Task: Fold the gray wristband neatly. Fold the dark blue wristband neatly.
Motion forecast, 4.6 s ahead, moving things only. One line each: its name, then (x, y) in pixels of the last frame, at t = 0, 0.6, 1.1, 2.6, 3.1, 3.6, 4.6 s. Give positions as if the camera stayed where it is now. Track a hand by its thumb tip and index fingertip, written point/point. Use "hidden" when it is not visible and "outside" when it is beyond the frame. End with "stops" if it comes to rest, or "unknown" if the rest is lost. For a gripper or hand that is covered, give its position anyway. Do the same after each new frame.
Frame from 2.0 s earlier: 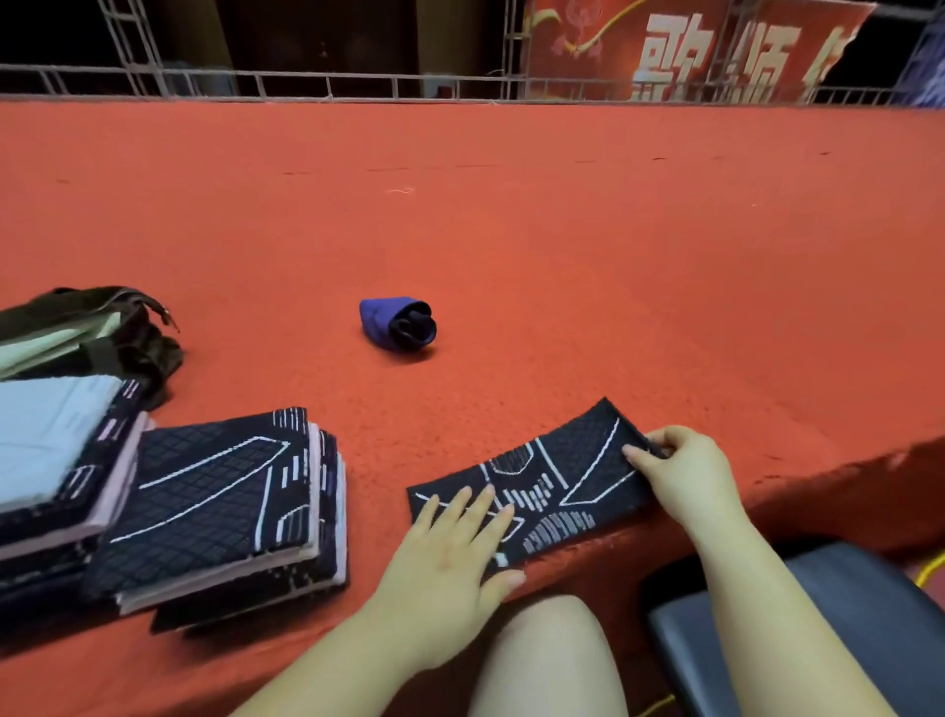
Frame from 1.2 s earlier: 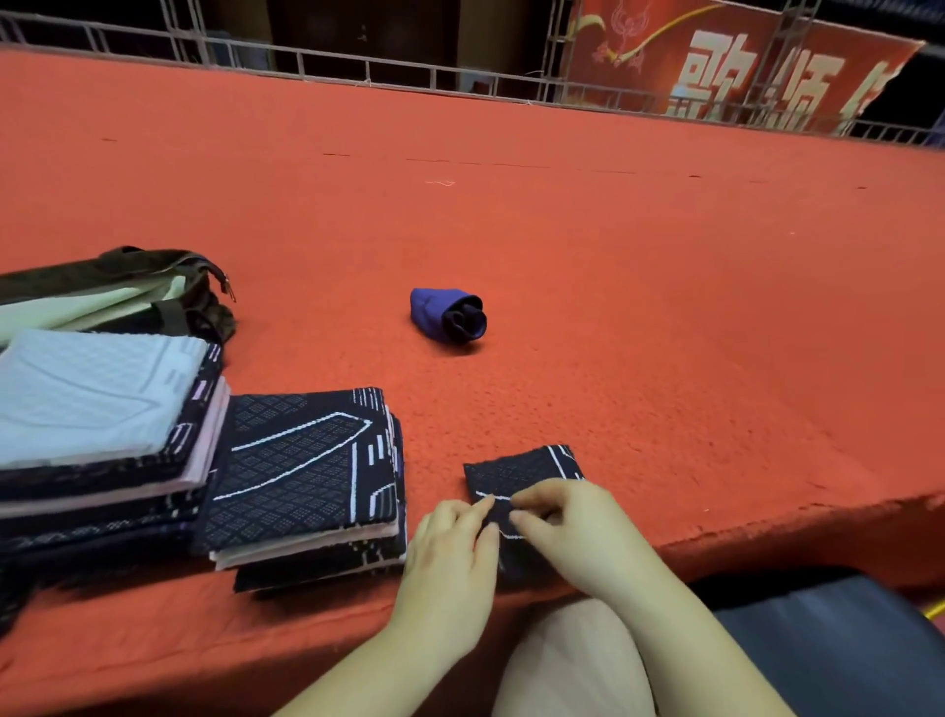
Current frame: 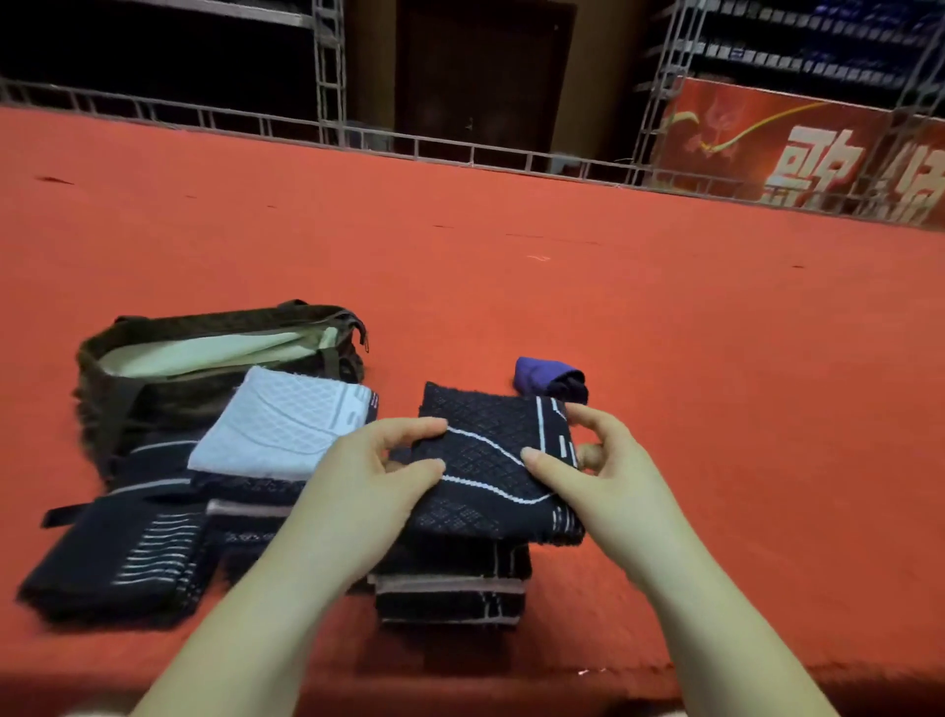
black wristband with gray lines: (492, 464) (459, 489) (457, 511) hidden (449, 537) stops
dark blue wristband with purple lines: (551, 380) (551, 380) (551, 380) (556, 379) (570, 356) (517, 421) (482, 410)
left hand: (443, 458)/(460, 423) (452, 478)/(465, 423) (468, 519)/(450, 447) (561, 375)/(550, 365) (584, 317)/(573, 338) (501, 327)/(490, 371) (346, 327)/(356, 401)
right hand: (523, 450)/(554, 402) (463, 483)/(466, 417) (473, 516)/(475, 451) (564, 376)/(568, 378) (627, 334)/(610, 335) (531, 386)/(537, 386) (632, 376)/(642, 443)

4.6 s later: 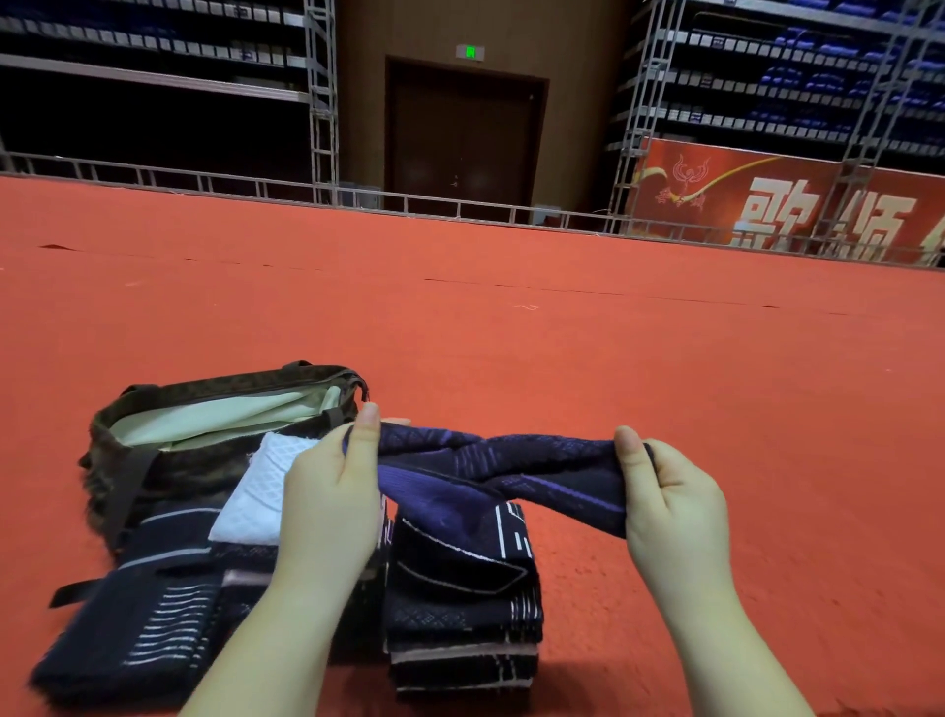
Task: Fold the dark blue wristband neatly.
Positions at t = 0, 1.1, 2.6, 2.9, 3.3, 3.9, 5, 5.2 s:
dark blue wristband with purple lines: (495, 473) (480, 574) (523, 525) (465, 494) (542, 533) (719, 667) (732, 672) (745, 679)
left hand: (367, 400)/(374, 467) (483, 582)/(475, 533) (378, 402)/(366, 419) (315, 380)/(311, 402) (417, 425)/(429, 391) (676, 612)/(657, 559) unknown
right hand: (629, 437)/(642, 497) (554, 554)/(568, 558) (576, 501)/(612, 503) (603, 458)/(577, 463) (663, 487)/(651, 516) (748, 603)/(750, 562) outside/(632, 701) (657, 716)/(649, 708)

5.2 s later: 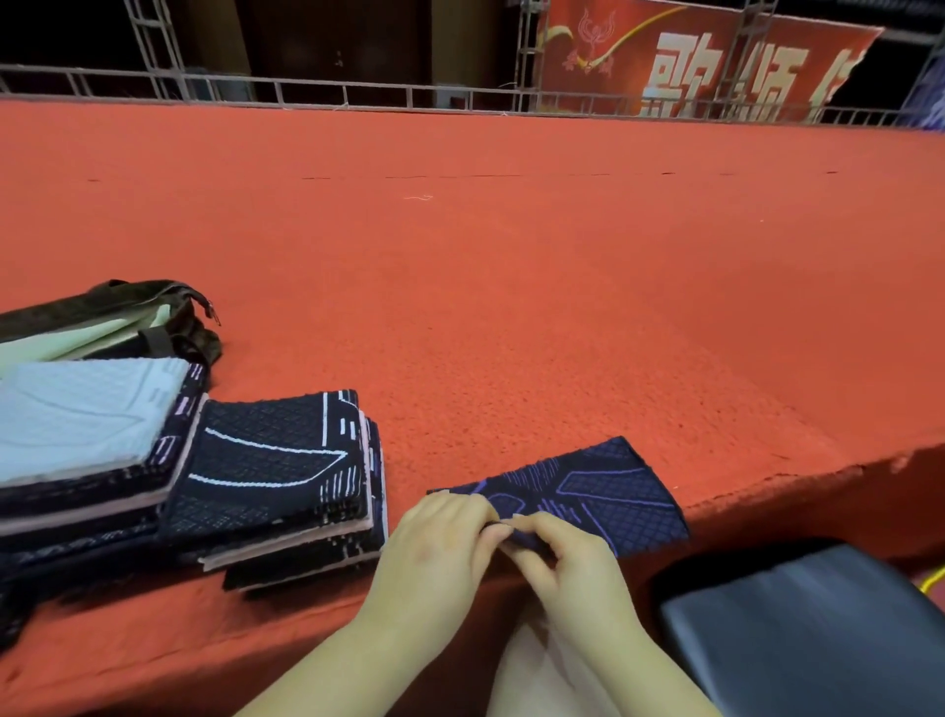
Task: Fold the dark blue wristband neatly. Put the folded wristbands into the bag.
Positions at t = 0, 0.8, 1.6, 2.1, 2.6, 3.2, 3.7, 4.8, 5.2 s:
dark blue wristband with purple lines: (561, 503) (603, 501) (613, 516) (581, 468) (303, 366) (281, 437) (289, 453) (265, 409) (232, 291)
left hand: (506, 523)/(488, 536) (569, 475)/(563, 459) (587, 492)/(594, 479) (582, 414)/(595, 411) (222, 328)/(197, 295) (212, 461)/(203, 403) (280, 456)/(267, 390) (211, 413)/(235, 376) (181, 308)/(222, 353)
right hand: (496, 552)/(492, 546) (634, 497)/(651, 479) (646, 499)/(674, 505) (621, 442)/(608, 443) (347, 325)/(341, 335) (301, 386)/(343, 344) (296, 440)/(305, 382) (255, 394)/(261, 406) (269, 270)/(249, 298)

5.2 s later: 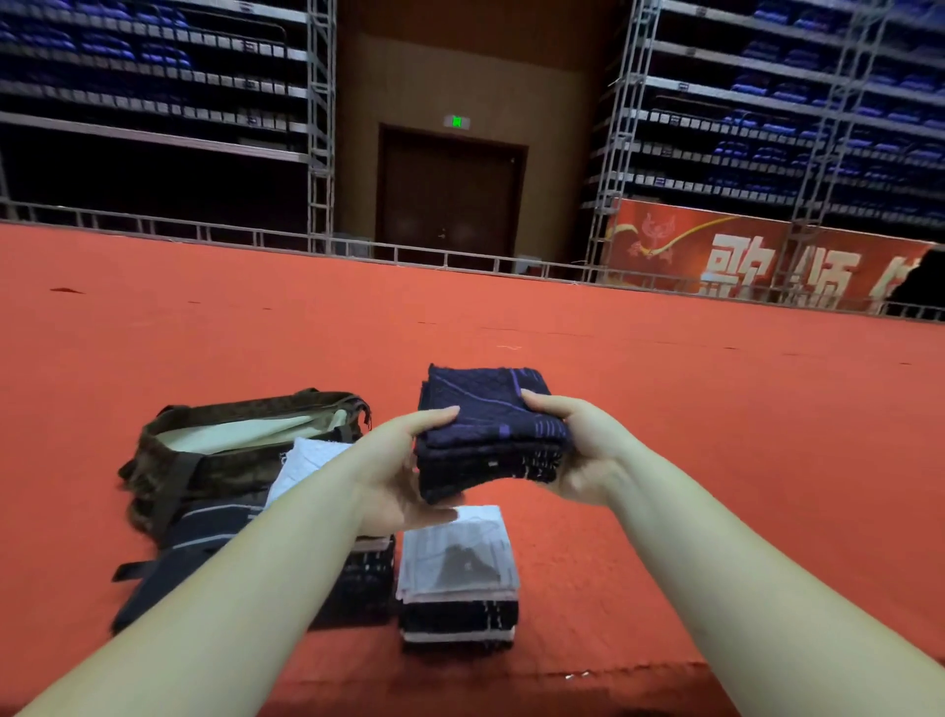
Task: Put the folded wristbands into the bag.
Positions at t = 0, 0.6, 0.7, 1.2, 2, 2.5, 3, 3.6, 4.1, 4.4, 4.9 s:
dark blue wristband with purple lines: (487, 414) (475, 387) (464, 380) (423, 363) (331, 302) (286, 404) (297, 449) (299, 454) (302, 444) stops
wristband stack with pale gray top: (307, 466) (307, 466) (307, 466) (307, 466) (307, 466) (307, 466) (307, 466) (307, 466) (307, 466) (334, 469) (329, 454)
left hand: (467, 420)/(472, 449) (451, 390)/(459, 403) (440, 379)/(451, 391) (400, 370)/(412, 365) (304, 276)/(318, 296) (263, 397)/(259, 402) (279, 440)/(264, 468) (308, 448)/(272, 441) (279, 421)/(278, 430) (310, 463)/(277, 470) (303, 451)/(314, 458)
right hand: (507, 405)/(492, 419) (492, 371)/(481, 393) (485, 355)/(470, 386) (440, 330)/(434, 364) (347, 278)/(345, 301) (288, 392)/(303, 391) (312, 435)/(320, 406) (311, 451)/(323, 461) (354, 408)/(350, 413) (359, 471)/(368, 481) (341, 441)/(350, 453)

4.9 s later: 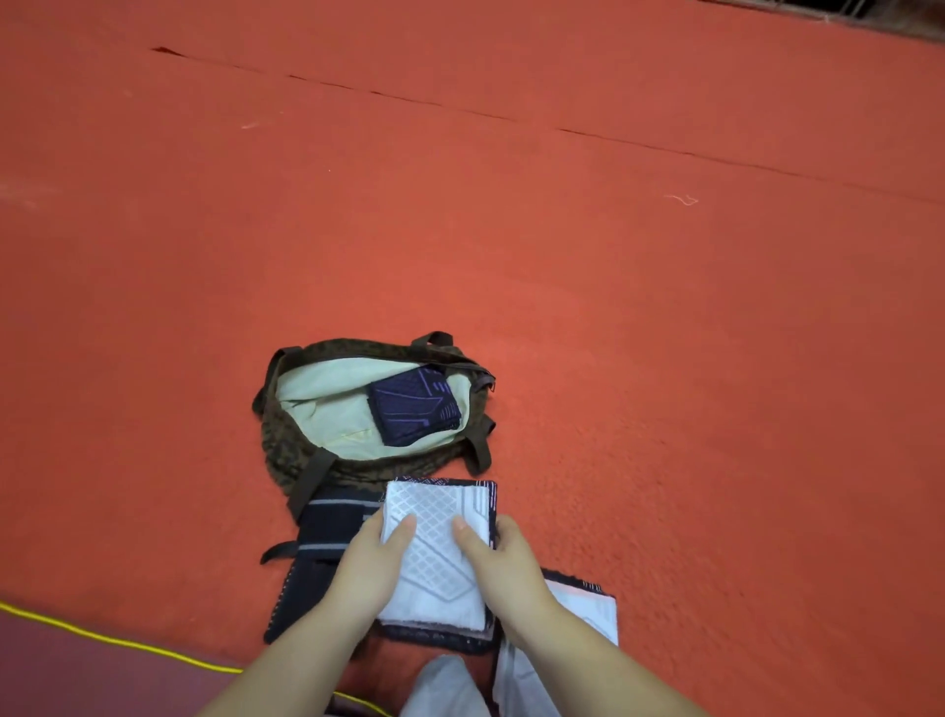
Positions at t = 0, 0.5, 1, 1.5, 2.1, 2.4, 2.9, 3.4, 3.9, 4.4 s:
wristband stack with pale gray top: (437, 557) (413, 398) (349, 414) (328, 417) (329, 427) stops
wristband stack with pale gray top: (573, 636) (573, 636) (573, 636) (573, 636) (573, 636) (573, 636) (573, 636) (548, 652) (543, 647) (552, 641)
left hand: (411, 513)/(422, 510) (378, 375)/(388, 384) (322, 408)/(305, 410) (330, 425)/(319, 394) (364, 425)/(342, 412) (363, 435)/(344, 415) (422, 464)/(418, 435) (557, 626)/(558, 556) (552, 624)/(552, 562) (558, 619)/(560, 558)
right hand: (452, 522)/(460, 525) (434, 358)/(430, 372) (353, 393)/(378, 371) (342, 421)/(359, 426) (365, 437)/(384, 407) (367, 448)/(375, 403) (487, 467)/(487, 440) (589, 596)/(605, 569) (580, 635)/(604, 609) (585, 625)/(604, 600)

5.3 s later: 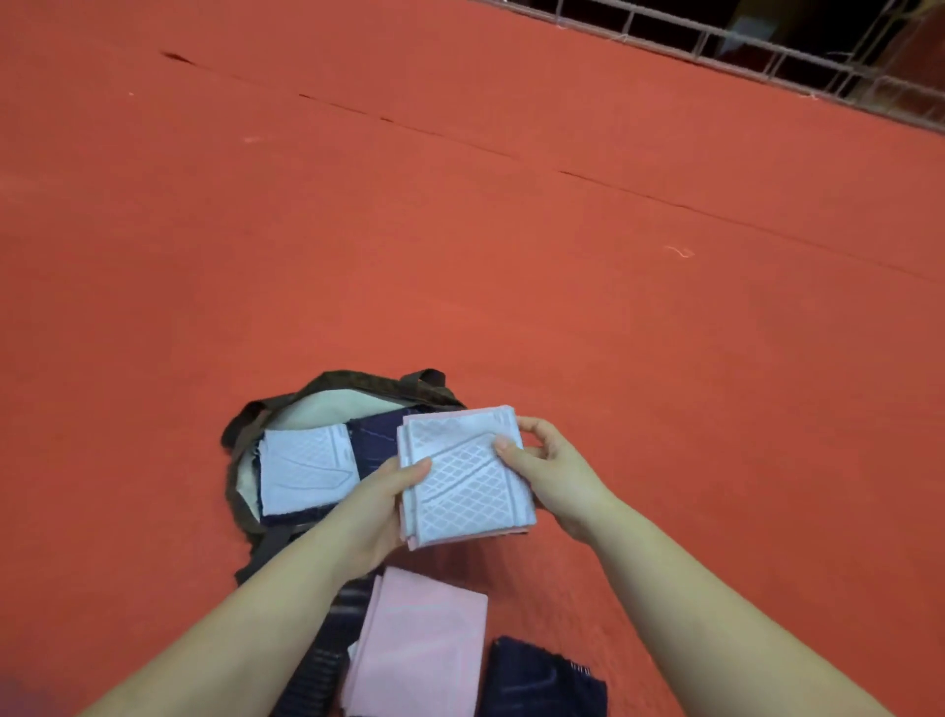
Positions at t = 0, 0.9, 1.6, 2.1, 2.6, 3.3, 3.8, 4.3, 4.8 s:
wristband stack with pale gray top: (465, 475) (395, 434) (394, 435) (401, 429) stops
wristband stack with pink top: (421, 646) (421, 646) (421, 646) (415, 656) (408, 656) (425, 562) (375, 477) (322, 446) (308, 471)
left hand: (432, 462)/(443, 453) (372, 444)/(358, 429) (386, 448)/(368, 417) (437, 647)/(432, 555) (428, 661)/(415, 601) (391, 554)/(397, 526) (338, 453)/(343, 460) (273, 448)/(282, 452) (268, 478)/(246, 429)
right hand: (492, 444)/(498, 427) (414, 423)/(429, 394) (393, 452)/(406, 419) (470, 569)/(485, 546) (445, 640)/(465, 597) (461, 550)/(467, 520) (398, 454)/(399, 463) (344, 424)/(355, 413) (325, 468)/(334, 433)

